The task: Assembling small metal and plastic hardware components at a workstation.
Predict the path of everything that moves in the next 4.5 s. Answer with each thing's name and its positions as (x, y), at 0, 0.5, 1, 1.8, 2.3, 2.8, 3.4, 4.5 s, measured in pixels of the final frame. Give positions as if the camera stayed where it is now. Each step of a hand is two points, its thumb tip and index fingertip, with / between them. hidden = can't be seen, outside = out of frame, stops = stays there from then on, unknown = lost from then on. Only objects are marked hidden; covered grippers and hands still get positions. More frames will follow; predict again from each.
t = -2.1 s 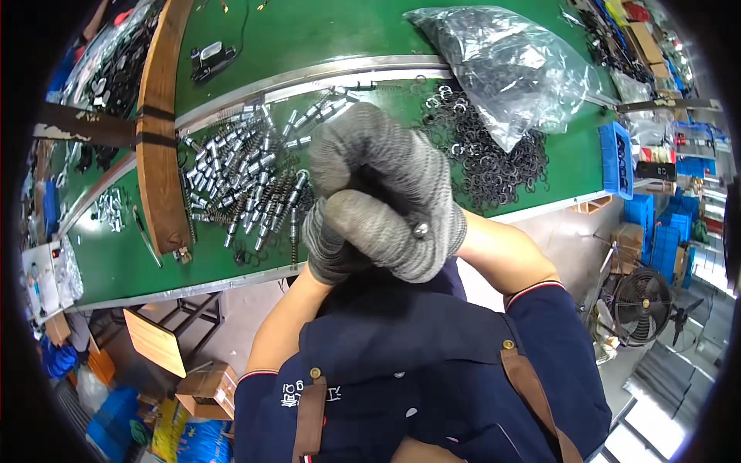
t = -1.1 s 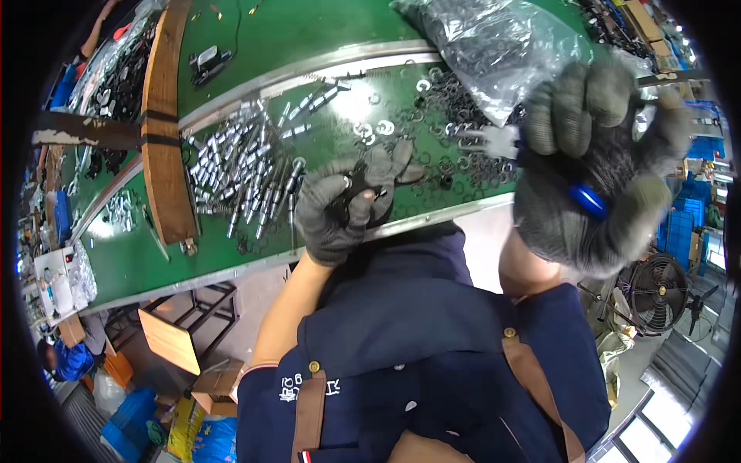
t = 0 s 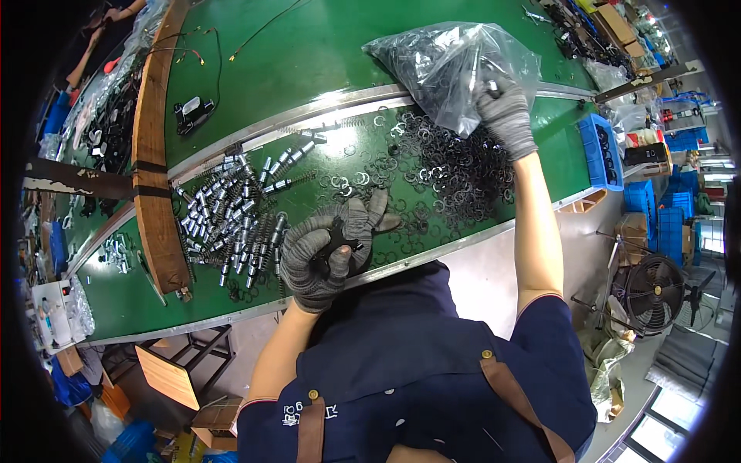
blue-handled pliers: (493, 88) (450, 133) (372, 218) (342, 206) (322, 240) (352, 259) (438, 207) (418, 215)
black brake lever housing with wire: (344, 245) (331, 248) (334, 257) (347, 237) (344, 236) (344, 238) (197, 282) hidden
black brake lever housing with wire: (193, 113) (193, 113) (193, 113) (193, 113) (193, 113) (193, 113) (193, 113) (126, 118)
small black lever piece: hidden hidden (344, 244) (354, 225) (345, 224) (347, 222) hidden hidden
left hand: (350, 248)/(325, 234) (362, 253)/(329, 223) (343, 241)/(334, 201) (362, 248)/(334, 239) (363, 251)/(333, 243) (359, 245)/(338, 242) (169, 251)/(189, 237) (155, 119)/(126, 101)
right hand: (462, 87)/(468, 78) (470, 89)/(475, 72) (350, 249)/(336, 230) (307, 241)/(338, 86) (337, 257)/(334, 122) (365, 284)/(368, 257) (435, 203)/(495, 125) (400, 211)/(396, 182)

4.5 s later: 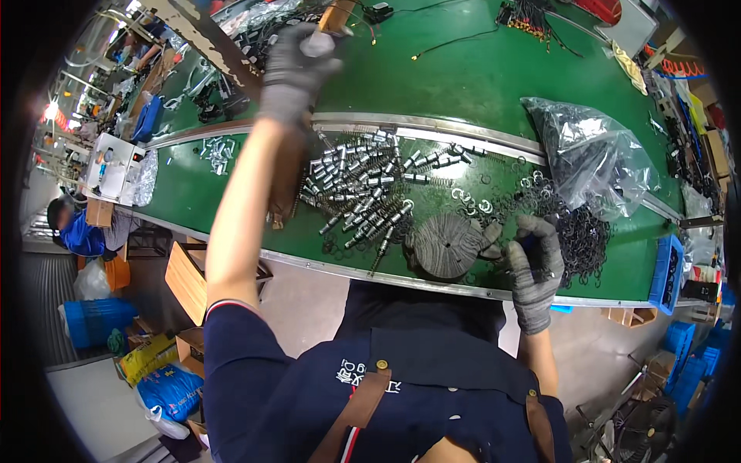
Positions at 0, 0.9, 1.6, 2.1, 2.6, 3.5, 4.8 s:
blue-handled pliers: (527, 255) (509, 159) (515, 241) (569, 230) (566, 236) (554, 226) (549, 232)
black brake lever housing with wire: (318, 44) (415, 254) (448, 248) (467, 258) (466, 252) (465, 254) (458, 256)
silver piston with spring: (461, 154) (473, 156) (462, 239) hidden hidden hidden (461, 249)
left hand: (340, 62)/(321, 31) (442, 283)/(437, 239) (472, 268)/(467, 226) (471, 260)/(477, 244) (471, 254)/(468, 237) (475, 267)/(466, 248) (472, 266)/(464, 236)
right hand: (514, 245)/(524, 221) (484, 166)/(486, 155) (474, 263)/(479, 201) (564, 230)/(610, 200) (572, 235)/(605, 205) (566, 215)/(592, 196) (607, 218)/(610, 173)

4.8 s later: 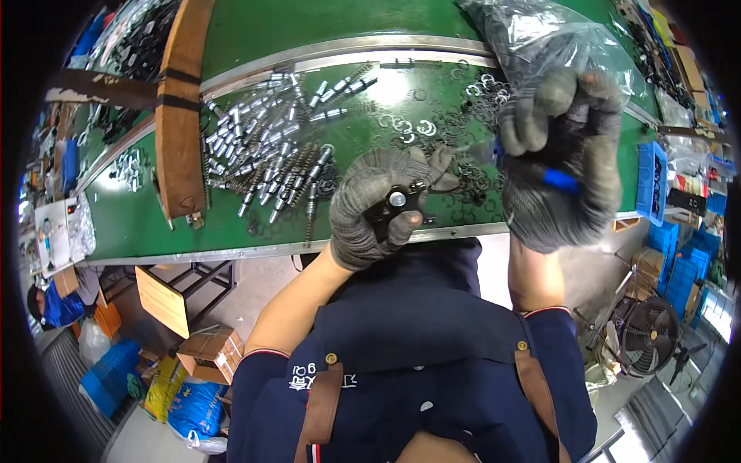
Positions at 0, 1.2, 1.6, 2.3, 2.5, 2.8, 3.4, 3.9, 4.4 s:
blue-handled pliers: (521, 162) (429, 178) (443, 203) (599, 115) (609, 109) (463, 193) (474, 163) (451, 217) (448, 236)
black brake lever housing with wire: (396, 208) (390, 227) (394, 221) (401, 208) (389, 211) (393, 210) (413, 201) stops
left hand: (419, 217)/(395, 183) (420, 212)/(407, 184) (407, 211)/(391, 183) (432, 227)/(402, 186) (427, 228)/(397, 182) (404, 200)/(391, 148) (429, 222)/(407, 186) (423, 213)/(403, 181) (421, 219)/(402, 204)
right hand: (612, 139)/(603, 69) (370, 159)/(353, 134) (378, 235)/(379, 126) (585, 74)/(599, 73) (577, 93)/(584, 84) (434, 196)/(429, 168) (412, 196)/(408, 106) (380, 224)/(404, 88) (435, 237)/(481, 206)

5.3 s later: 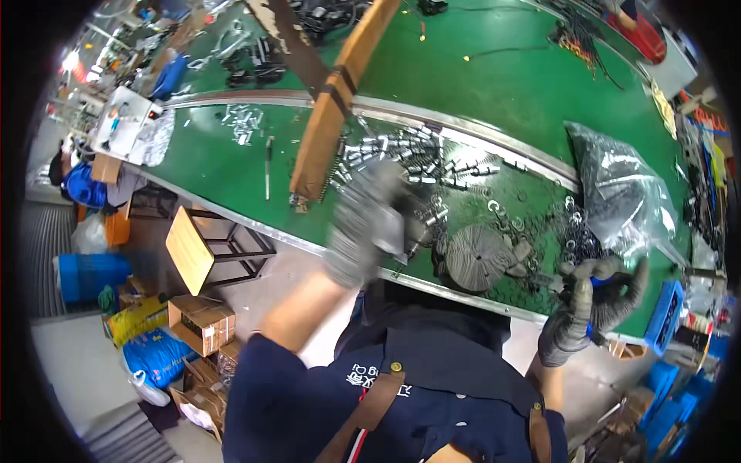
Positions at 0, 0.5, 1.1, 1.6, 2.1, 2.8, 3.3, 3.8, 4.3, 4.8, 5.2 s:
blue-handled pliers: (585, 289) (575, 274) (573, 275) (571, 260) (558, 262) (410, 322) (486, 209) (563, 174) (547, 252) (582, 251) (569, 237)
black brake lever housing with wire: (396, 220) (207, 12) hidden hidden hidden hidden hidden hidden hidden hidden hidden
black brake lever housing with wire: (432, 6) (432, 6) (432, 6) (429, 1) (462, 3) (323, 388) (386, 279) (479, 254) (488, 258) (497, 264) (494, 265)
silver piston with spring: (514, 164) (514, 164) (514, 164) (514, 164) (514, 164) (514, 164) (520, 167) (527, 171) (512, 239) (500, 260) (496, 261)
left hand: (400, 187)/(393, 182) outside (436, 73)/(437, 70) (426, 13)/outside (466, 19)/(459, 0) (307, 365)/(335, 317) (367, 244)/(372, 208) (498, 281)/(497, 228) (501, 286)/(502, 221) (501, 286)/(514, 254) (491, 283)/(501, 269)
right hand: (587, 277)/(643, 255) (564, 258)/(591, 231) (556, 265)/(571, 246) (553, 251)/(566, 235) (540, 251)/(555, 232) (392, 343)/(380, 274) (465, 203)/(469, 187) (534, 168)/(537, 154) (519, 245)/(526, 230) (575, 274)/(623, 216) (571, 242)/(615, 213)

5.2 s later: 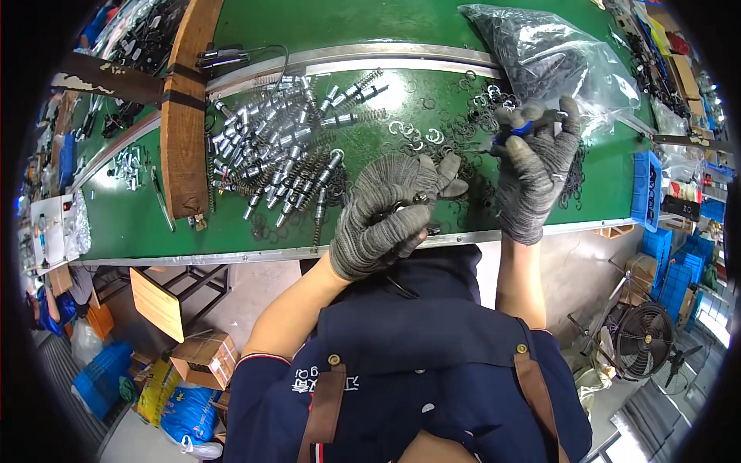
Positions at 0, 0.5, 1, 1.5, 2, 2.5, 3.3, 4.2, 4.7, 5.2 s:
blue-handled pliers: (507, 139) (433, 127) (425, 125) (420, 134) (411, 131) (474, 157) (434, 204) (408, 192) (610, 315) (608, 176)
silver piston with spring: (420, 198) hidden hidden hidden hidden (419, 191) (410, 196) hidden hidden (402, 201)
left hand: (423, 225)/(426, 207) (429, 240)/(433, 218) (429, 236)/(432, 210) (428, 240)/(431, 213) (426, 237)/(429, 211) (430, 224)/(408, 175) (423, 216)/(413, 203) (388, 208)/(386, 178) (407, 221)/(384, 197) (420, 226)/(401, 188)
right hand: (511, 145)/(561, 95) (423, 120)/(476, 85) (421, 114)/(474, 81) (427, 116)/(483, 89) (411, 119)/(476, 90) (585, 123)/(576, 32) (445, 235)/(431, 109) (348, 197)/(332, 136) (521, 347)/(637, 267) (563, 86)/(575, 68)

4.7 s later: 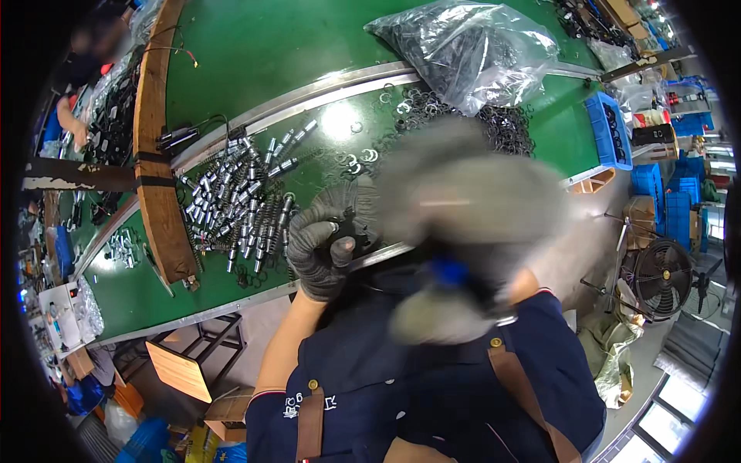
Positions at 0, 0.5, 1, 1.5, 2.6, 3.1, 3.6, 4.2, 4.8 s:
blue-handled pliers: (449, 269) (504, 132) (514, 98) (518, 84) (401, 173) (362, 203) (326, 188) (343, 242) (365, 246)
black brake lever housing with wire: (345, 238) (339, 235) (335, 237) (330, 238) (316, 230) (340, 244) (354, 226) (353, 234) (347, 235)
silver piston with spring: hidden (340, 223) (334, 225) (331, 225) (312, 217) hidden hidden hidden (342, 223)
left hand: (356, 239)/(329, 223) (363, 240)/(334, 212) (360, 245)/(325, 218) (358, 243)/(321, 213) (349, 236)/(307, 198) (371, 246)/(348, 228) (372, 243)/(345, 233) (372, 242)/(340, 236) (367, 238)/(346, 230)
right hand: (377, 316)/(418, 212) (484, 63)/(491, 41) (494, 78)/(492, 67) (493, 81)/(493, 74) (366, 189)/(368, 173) (341, 229)/(313, 191) (304, 243)/(298, 84) (342, 272)/(360, 150) (389, 264)/(364, 228)

